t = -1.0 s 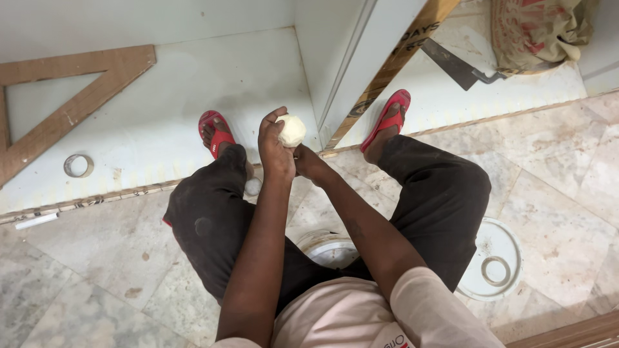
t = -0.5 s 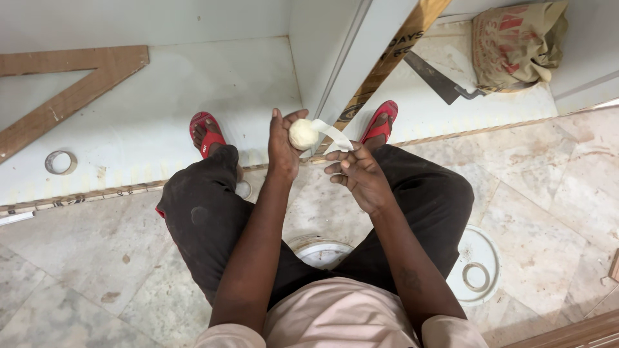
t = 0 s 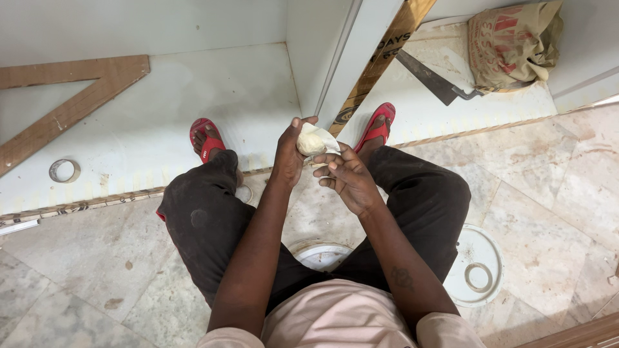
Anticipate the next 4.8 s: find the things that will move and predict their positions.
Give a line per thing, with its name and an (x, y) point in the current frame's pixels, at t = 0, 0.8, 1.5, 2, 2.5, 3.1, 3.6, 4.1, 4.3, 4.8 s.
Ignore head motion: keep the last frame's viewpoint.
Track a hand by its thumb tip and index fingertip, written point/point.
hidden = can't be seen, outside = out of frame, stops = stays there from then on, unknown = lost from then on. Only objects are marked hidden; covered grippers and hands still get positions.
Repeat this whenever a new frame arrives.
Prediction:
ball of white masking tape: (310, 141) (308, 141) (317, 151) (313, 171) (311, 178) hidden hidden hidden hidden hidden
left hand: (293, 121)/(315, 120) (301, 128)/(308, 123) (309, 132)/(317, 125) (298, 155)/(303, 150) (302, 148)/(312, 165) (312, 150)/(314, 145) (312, 149)/(314, 151) (309, 162)/(310, 162) (316, 169)/(315, 170) (328, 187)/(325, 187)
right hand: (332, 161)/(327, 145) (332, 161)/(326, 165) (325, 167)/(331, 166) (310, 185)/(329, 172) (315, 194)/(322, 186) (315, 199)/(318, 195) (318, 200)/(320, 197) (328, 176)/(327, 177) (327, 167)/(327, 169) (314, 163)/(326, 163)

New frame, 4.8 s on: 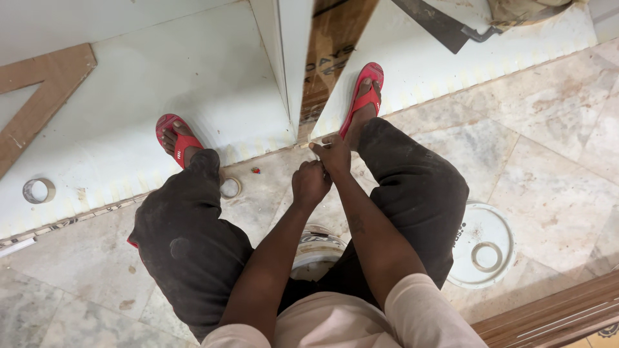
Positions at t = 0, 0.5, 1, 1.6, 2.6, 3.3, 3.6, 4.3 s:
ball of white masking tape: hidden (312, 200) (309, 186) (309, 156) (323, 164) (314, 146) (313, 149) (272, 128)
left hand: (327, 173)/(323, 173) (322, 185)/(313, 184) (312, 168)/(308, 172) (292, 133)/(314, 140) (330, 139)/(331, 145) (302, 132)/(312, 122) (304, 132)/(314, 123) (261, 108)/(258, 107)
right hand: (310, 145)/(325, 142) (303, 147)/(321, 140) (348, 128)/(346, 129) (348, 134)/(342, 123) (346, 168)/(331, 151) (348, 155)/(338, 156) (338, 160)/(334, 164) (394, 158)/(390, 159)

